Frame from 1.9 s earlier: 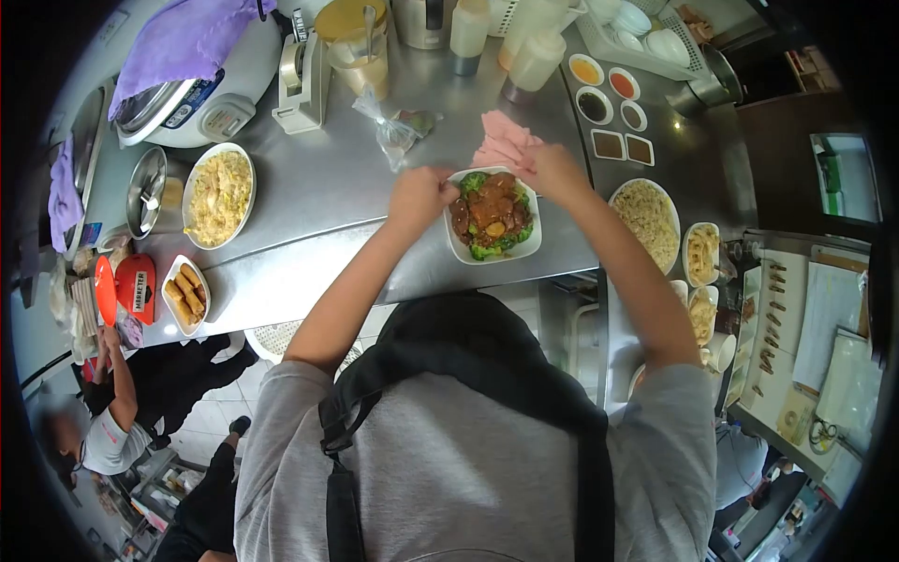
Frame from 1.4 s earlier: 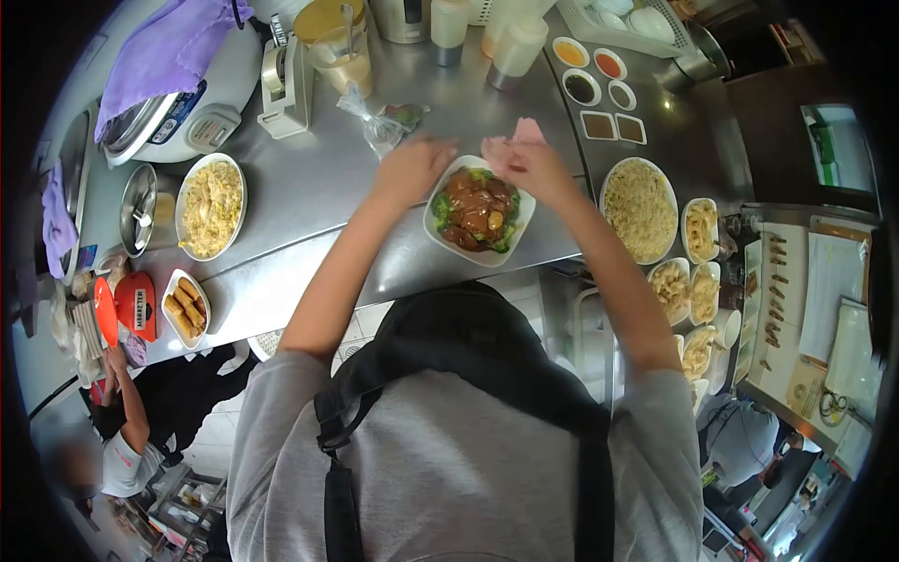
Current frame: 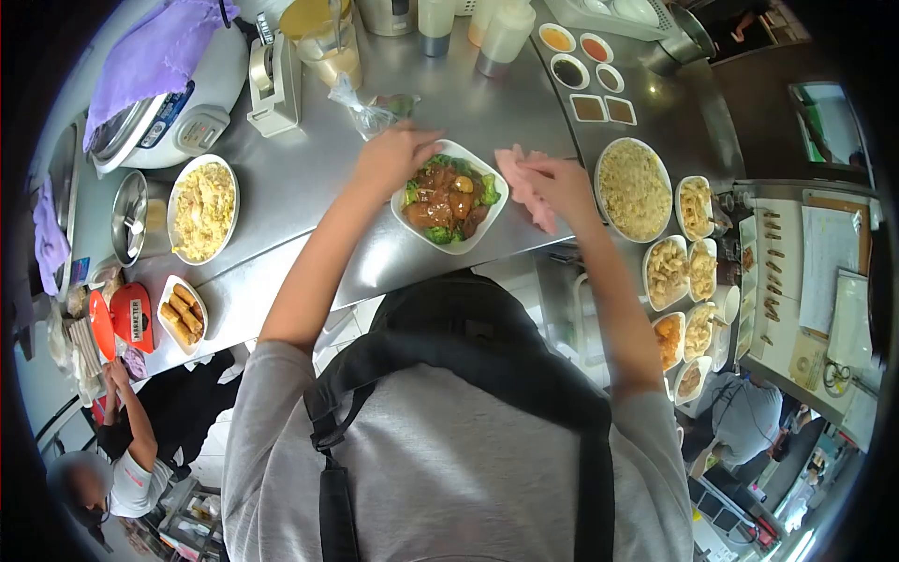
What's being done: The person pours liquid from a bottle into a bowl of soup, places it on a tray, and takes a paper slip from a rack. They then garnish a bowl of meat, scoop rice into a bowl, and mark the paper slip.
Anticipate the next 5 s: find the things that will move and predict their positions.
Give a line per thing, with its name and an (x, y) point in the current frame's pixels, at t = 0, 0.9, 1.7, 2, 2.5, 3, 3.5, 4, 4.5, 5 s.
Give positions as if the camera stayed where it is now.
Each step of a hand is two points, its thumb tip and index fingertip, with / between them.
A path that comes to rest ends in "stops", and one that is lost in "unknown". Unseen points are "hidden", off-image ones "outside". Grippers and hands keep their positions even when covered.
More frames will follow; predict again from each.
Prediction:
square white bowl of meat and broccoli: (449, 197) (444, 192) (434, 176) (465, 176) (450, 157) (450, 170) (473, 191) (519, 136) (535, 131) (535, 131)
pink cloth: (525, 183) (518, 224) (493, 205) (427, 120) (490, 190) (462, 242) (479, 262) (327, 227) stops
large round bowl of fried rice: (634, 190) (634, 190) (634, 190) (634, 190) (634, 190) (634, 190) (634, 190) (634, 190) (629, 196) (479, 212)
left hand: (435, 146)/(437, 138) (396, 169)/(392, 168) (393, 150)/(384, 153) (469, 129)/(446, 112) (408, 132)/(401, 132) (443, 217)/(441, 229) (426, 226)/(426, 224) (479, 175)/(477, 175) (520, 164)/(492, 137) (434, 291)/(426, 285)
right hand: (524, 177)/(521, 169) (517, 233)/(525, 233) (512, 220)/(508, 204) (456, 116)/(442, 112) (518, 180)/(505, 160) (482, 243)/(481, 227) (524, 173)/(491, 145) (598, 225)/(597, 223) (626, 243)/(625, 221) (526, 260)/(509, 233)

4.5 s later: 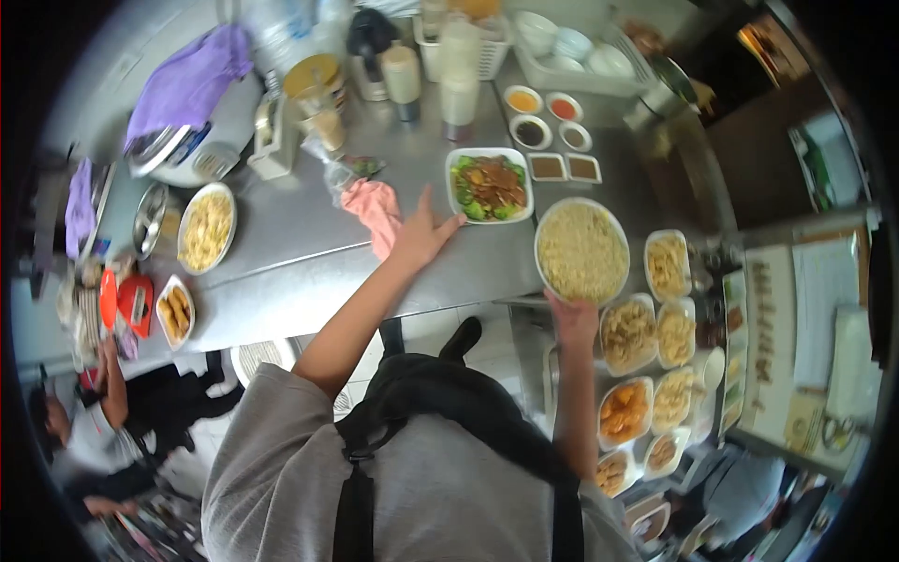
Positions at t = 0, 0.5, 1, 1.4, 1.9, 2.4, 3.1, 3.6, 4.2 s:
large round bowl of fried rice: (582, 253) (421, 263) (368, 211) (368, 211) (368, 211) (368, 211) (371, 211) (369, 212) (361, 208)
white rice paddle: (151, 227) (151, 227) (151, 227) (160, 215) (123, 251) (259, 247) (337, 156) (318, 175) (339, 160)
left hand: (457, 219)/(437, 195) (374, 331)/(369, 324) (160, 225)/(142, 223) (144, 207)/(136, 201) (124, 284)/(118, 282) (276, 325)/(266, 317) (340, 162)/(330, 139) (307, 182)/(326, 188) (328, 168)/(335, 171)
right hand: (575, 301)/(580, 280) (457, 310)/(451, 286) (388, 278)/(390, 272) (293, 321)/(298, 305) (249, 304)/(246, 304) (275, 280)/(273, 275) (393, 160)/(377, 144) (369, 162)/(347, 158) (380, 141)/(366, 141)

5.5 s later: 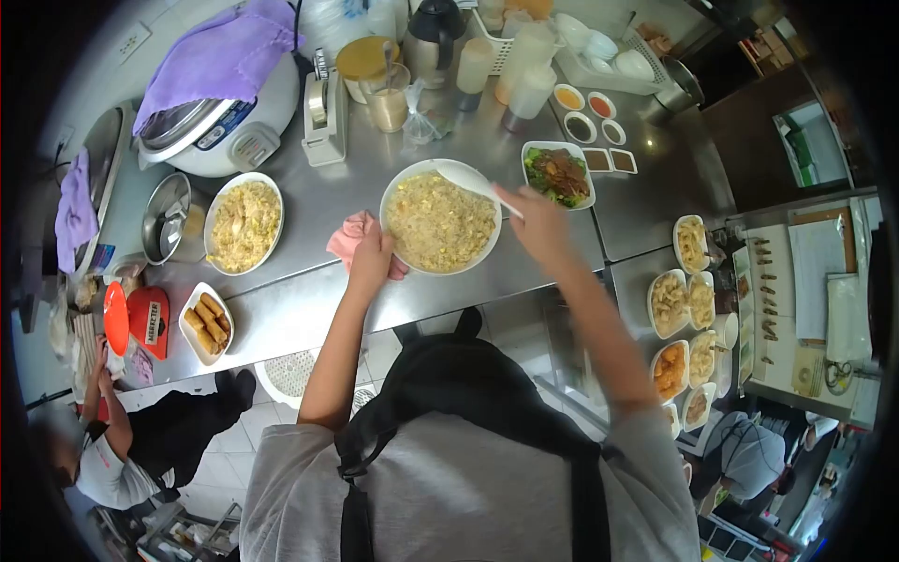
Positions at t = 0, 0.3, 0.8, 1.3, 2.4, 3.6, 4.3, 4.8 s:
pink cloth: (355, 242) (355, 242) (355, 242) (355, 242) (508, 144) (510, 231) (478, 266) (435, 292)
large round bowl of fried rice: (440, 216) (439, 216) (432, 223) (407, 236) (429, 223) (387, 240) (409, 253) (422, 222)
white rice paddle: (475, 184) (462, 176) (480, 215) (330, 254) (158, 239) stops
left hand: (389, 235)/(394, 232) (386, 233)/(387, 230) (416, 264)/(427, 262) (368, 284)/(380, 278) (383, 235)/(377, 210) (390, 185)/(398, 179) (389, 202)/(382, 206) (419, 267)/(438, 292)
right hand: (515, 214)/(498, 185) (512, 180)/(483, 168) (504, 255)/(500, 221) (380, 315)/(362, 269) (500, 146)/(498, 134) (494, 222)/(512, 225) (482, 264)/(475, 261) (442, 290)/(437, 291)

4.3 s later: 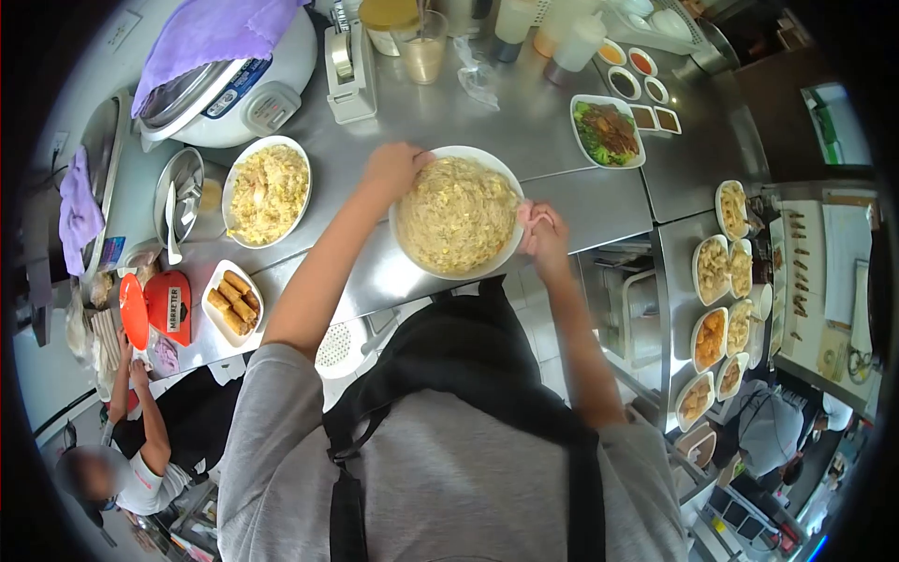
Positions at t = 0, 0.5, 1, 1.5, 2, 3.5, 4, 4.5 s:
pink cloth: (531, 225) (482, 250) (537, 191) (546, 273) hidden (610, 214) (667, 248) (662, 226)
large round bowl of fried rice: (457, 212) (473, 178) (461, 171) (461, 167) (434, 135) (448, 181) (445, 168) (445, 168)
left hand: (433, 157)/(423, 162) (470, 227)/(491, 253) (375, 214)/(382, 201) (419, 201)/(418, 175) (363, 197)/(365, 160) (407, 222)/(407, 198) (453, 160)/(448, 181) (647, 280)/(629, 284)
right hand: (536, 223)/(528, 220) (494, 251)/(490, 252) (542, 208)/(542, 194) (556, 285)/(554, 282) (393, 176)/(398, 144) (615, 219)/(616, 217) (684, 251)/(687, 248) (756, 205)/(754, 201)

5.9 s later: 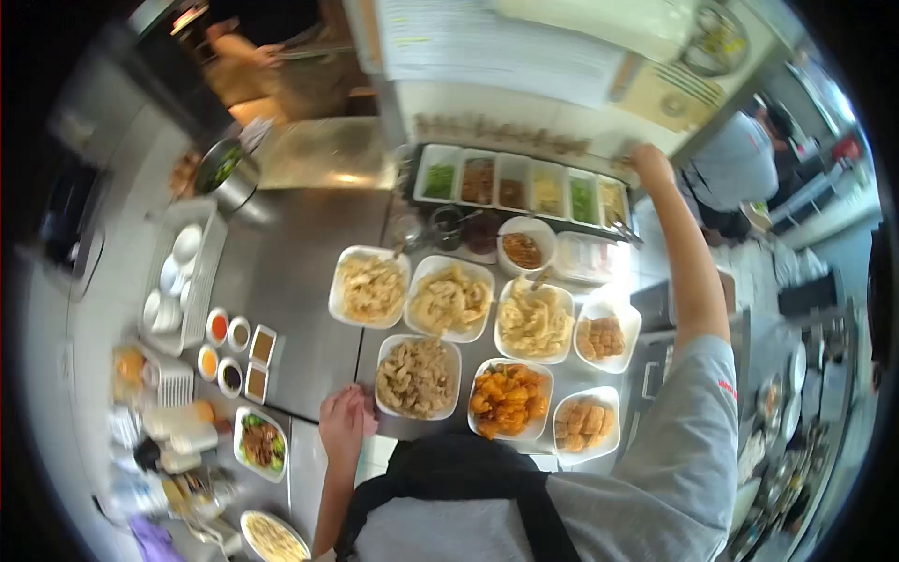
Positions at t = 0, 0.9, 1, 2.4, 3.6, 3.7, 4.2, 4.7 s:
square white bowl of meat and broccoli: (260, 443) (258, 443) (261, 441) (253, 210) (248, 222) stops
square white bowl of pale fried pieces: (369, 287) (367, 284) (373, 274) (315, 204) (309, 199) stops
white paper order slip: hidden hidden hidden hidden (180, 233) (271, 302) (301, 344) (302, 348)
left hand: (359, 404)/(357, 394) (269, 476)/(270, 469) (272, 469)/(273, 460) (262, 222)/(259, 222) (185, 255)/(199, 259) (275, 319)/(285, 320) (310, 372)/(294, 355) (313, 369)/(293, 350)
right hand: (641, 163)/(641, 160) (375, 311)/(379, 305) (376, 306)/(381, 297) (319, 218)/(318, 215) (304, 309)/(313, 274) (305, 316)/(318, 282) (324, 336)/(311, 323) (310, 353)/(306, 350)

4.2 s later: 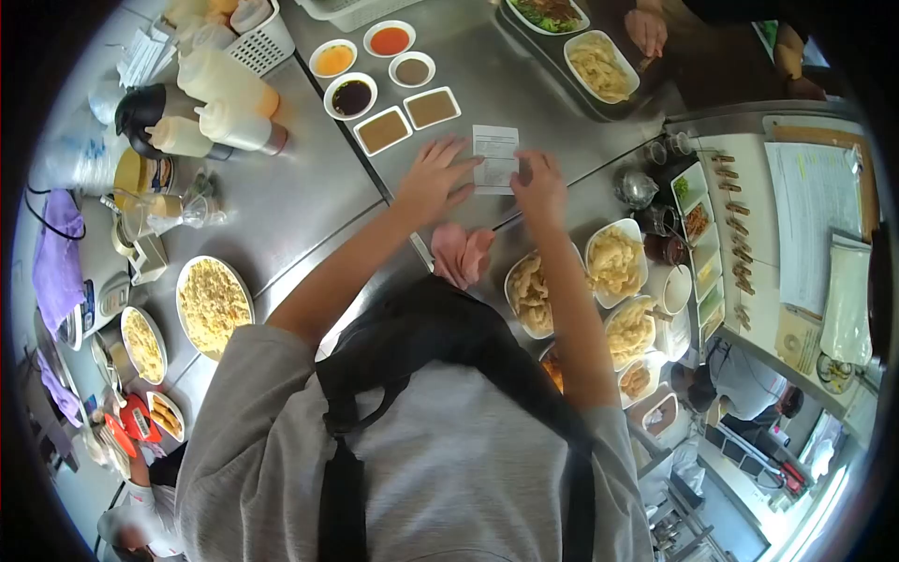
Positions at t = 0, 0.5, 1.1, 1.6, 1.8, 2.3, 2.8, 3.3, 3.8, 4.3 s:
right hand: (519, 176)/(522, 154) (491, 173)/(493, 168) (527, 177)/(531, 176) (504, 182)/(509, 179) (504, 183)/(509, 181) (486, 187)/(490, 185) (501, 188)/(506, 188) (533, 192)/(537, 190) (486, 189)/(490, 186) (510, 171)/(520, 166)

